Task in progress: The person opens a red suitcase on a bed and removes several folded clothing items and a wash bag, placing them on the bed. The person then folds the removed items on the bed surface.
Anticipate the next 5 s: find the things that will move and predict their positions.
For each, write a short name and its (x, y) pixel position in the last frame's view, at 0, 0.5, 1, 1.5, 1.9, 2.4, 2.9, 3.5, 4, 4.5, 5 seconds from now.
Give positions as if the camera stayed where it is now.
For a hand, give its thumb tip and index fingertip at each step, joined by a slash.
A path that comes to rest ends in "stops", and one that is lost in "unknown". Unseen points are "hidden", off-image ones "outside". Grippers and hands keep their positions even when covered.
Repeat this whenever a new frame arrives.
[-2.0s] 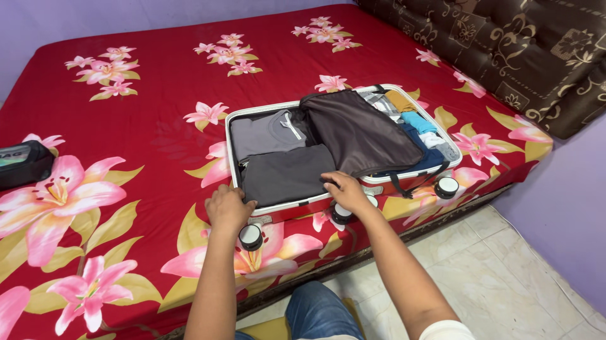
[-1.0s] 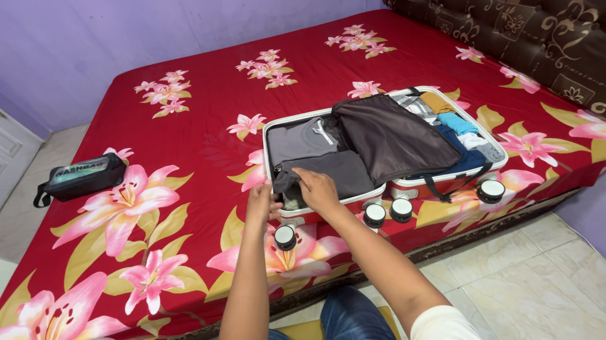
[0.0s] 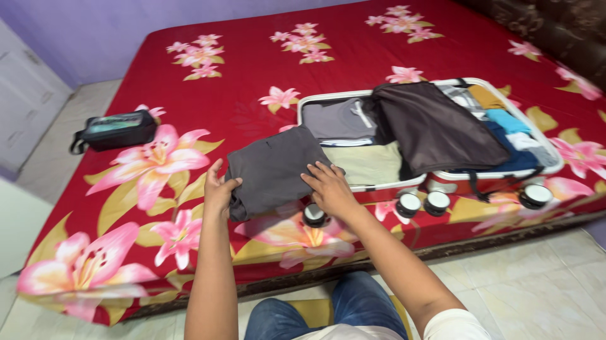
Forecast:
dark gray folded pants: (277, 170) (240, 209) (241, 210) (241, 210) (241, 210) (240, 212) (247, 218) (266, 210) (266, 207) stops
left hand: (239, 180)/(221, 159) (213, 232)/(187, 221) (309, 206)/(294, 180) (348, 194)/(324, 180) (348, 195)/(330, 175) (207, 203)/(194, 197) (209, 219)/(200, 224) (241, 210)/(227, 215) (239, 195)/(239, 195) (247, 177)/(246, 171) (234, 205)/(226, 190)
right hand: (314, 193)/(303, 173) (281, 210)/(272, 193) (346, 192)/(353, 169) (406, 188)/(442, 160) (420, 175)/(440, 151) (284, 209)/(285, 193) (280, 198)/(285, 177) (287, 201)/(294, 184) (288, 196)/(296, 183) stops

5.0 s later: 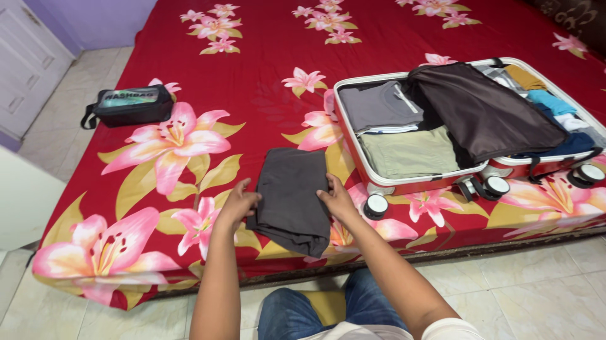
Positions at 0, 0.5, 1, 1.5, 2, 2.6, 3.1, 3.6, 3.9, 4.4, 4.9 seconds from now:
dark gray folded pants: (293, 197) (291, 197) (289, 199) (290, 199) (295, 200) (293, 203) (291, 202) (265, 159) (255, 176) (253, 183) (247, 184)
left hand: (259, 197)/(248, 181) (265, 224)/(254, 203) (254, 226)/(255, 207) (272, 200)/(265, 184) (287, 212)/(274, 192) (285, 211)/(274, 192) (266, 195)/(265, 201) (255, 166)/(245, 145) (265, 202)/(269, 183) (253, 218)/(252, 207) (259, 204)/(252, 196)
right hand: (318, 193)/(327, 174) (305, 250)/(304, 208) (315, 245)/(301, 215) (285, 220)/(287, 194) (269, 194)/(265, 175) (276, 170)/(281, 151) (312, 199)/(321, 178) (303, 185)/(307, 171) (323, 174)/(324, 167) (299, 168)/(308, 157) (285, 183)/(284, 167)

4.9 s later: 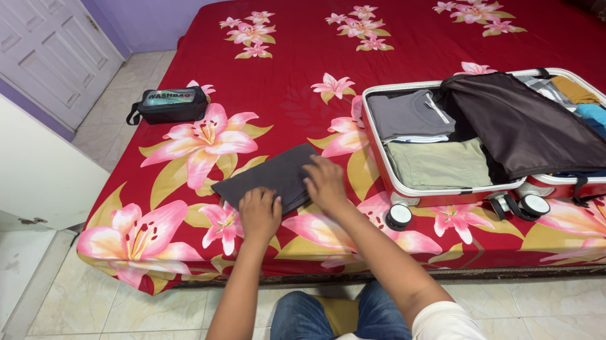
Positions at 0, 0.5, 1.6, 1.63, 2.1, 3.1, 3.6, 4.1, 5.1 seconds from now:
light khaki folded pants: (438, 164) (438, 164) (438, 161) (438, 161) (438, 156) (355, 142) (268, 159) (274, 179) (334, 195)
left hand: (280, 200)/(274, 192) (281, 210)/(266, 191) (399, 154)/(391, 152) (400, 155)/(390, 152) (416, 150)/(408, 145) (338, 131)/(317, 111) (249, 169)/(228, 147) (256, 195)/(237, 186) (305, 189)/(292, 157)
right hand: (307, 182)/(307, 166) (312, 202)/(317, 173) (449, 175)/(450, 170) (449, 175)/(450, 170) (451, 175)/(453, 168) (364, 184)/(385, 146) (312, 168)/(303, 150) (305, 200)/(307, 178) (358, 186)/(337, 163)

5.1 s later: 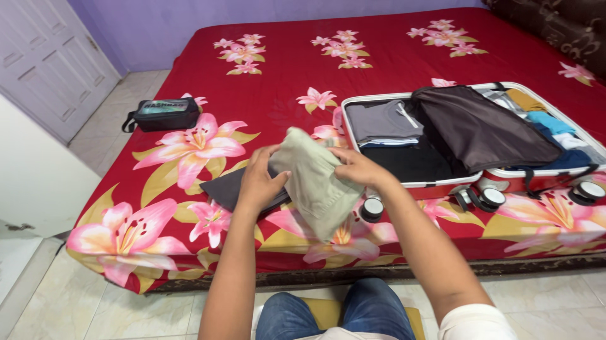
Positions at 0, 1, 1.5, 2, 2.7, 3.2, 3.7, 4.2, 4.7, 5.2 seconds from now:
light khaki folded pants: (314, 182) (264, 177) (263, 177) (264, 177) (276, 166) (264, 178) (266, 175) (271, 177) (269, 177) (265, 171)
left hand: (288, 176)/(277, 147) (258, 210)/(255, 191) (257, 209)/(254, 202) (254, 210)/(244, 181) (243, 159)/(230, 148) (229, 162)/(221, 168) (234, 174)/(223, 165) (235, 179)/(224, 178) (234, 194)/(214, 197) (274, 192)/(268, 178)
right hand: (336, 174)/(318, 156) (293, 196)/(280, 184) (300, 193)/(291, 185) (298, 193)/(295, 187) (305, 137)/(318, 113) (280, 136)/(288, 131) (295, 150)/(295, 135) (297, 158)/(298, 149) (311, 158)/(308, 167) (306, 161)/(302, 167)

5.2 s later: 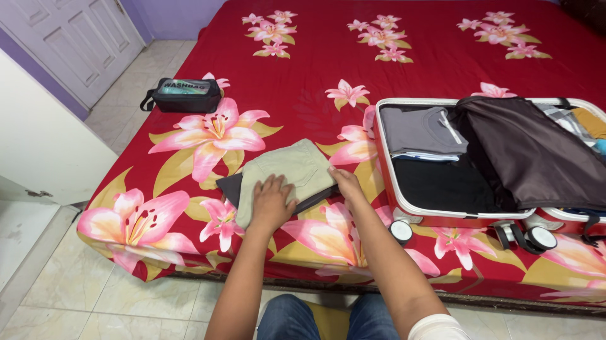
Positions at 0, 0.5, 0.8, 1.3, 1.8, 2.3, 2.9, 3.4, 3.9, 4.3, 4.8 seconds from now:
light khaki folded pants: (287, 176) (287, 175) (278, 171) (265, 182) (284, 180) (281, 181) (248, 159) (267, 156) (280, 189) (279, 189) (286, 184)
left hand: (294, 202)/(289, 185) (295, 193)/(287, 176) (267, 138)/(255, 136) (271, 135)/(264, 129) (310, 151)/(298, 145) (298, 154)/(298, 145) (238, 118)/(230, 109) (215, 131)/(219, 117) (234, 188)/(233, 185) (240, 185)/(230, 182) (238, 176)/(239, 173)
right hand: (332, 168)/(327, 174) (319, 163)/(321, 159) (296, 152)/(295, 143) (276, 163)/(271, 153) (321, 160)/(317, 156) (323, 153)/(325, 144) (285, 145)/(284, 132) (312, 149)/(305, 148) (324, 171)/(326, 166) (332, 180)/(339, 184) (339, 174)/(345, 177)

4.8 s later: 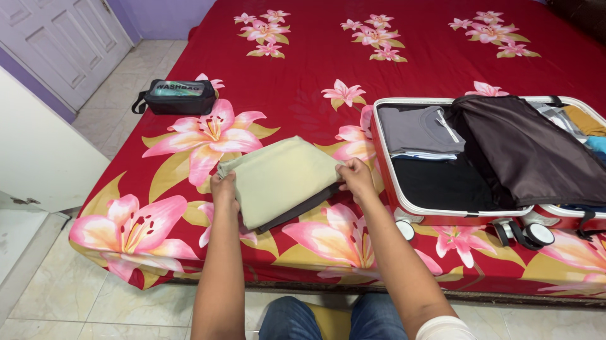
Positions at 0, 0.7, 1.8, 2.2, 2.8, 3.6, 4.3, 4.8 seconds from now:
light khaki folded pants: (283, 179) (286, 177) (284, 178) (284, 178) (300, 170) (273, 141) (273, 167) (276, 171)
left hand: (233, 173)/(234, 169) (261, 200)/(242, 191) (249, 186)/(245, 186) (233, 195)/(224, 176) (251, 181)/(250, 167) (230, 138)/(231, 138) (249, 187)/(229, 183) (259, 188)/(228, 181)
right hand: (337, 168)/(343, 170) (342, 169)/(346, 167) (331, 169)/(333, 168) (334, 165)/(337, 162) (354, 155)/(347, 146) (317, 144)/(313, 139) (308, 164)/(310, 153) (316, 163)/(320, 158)

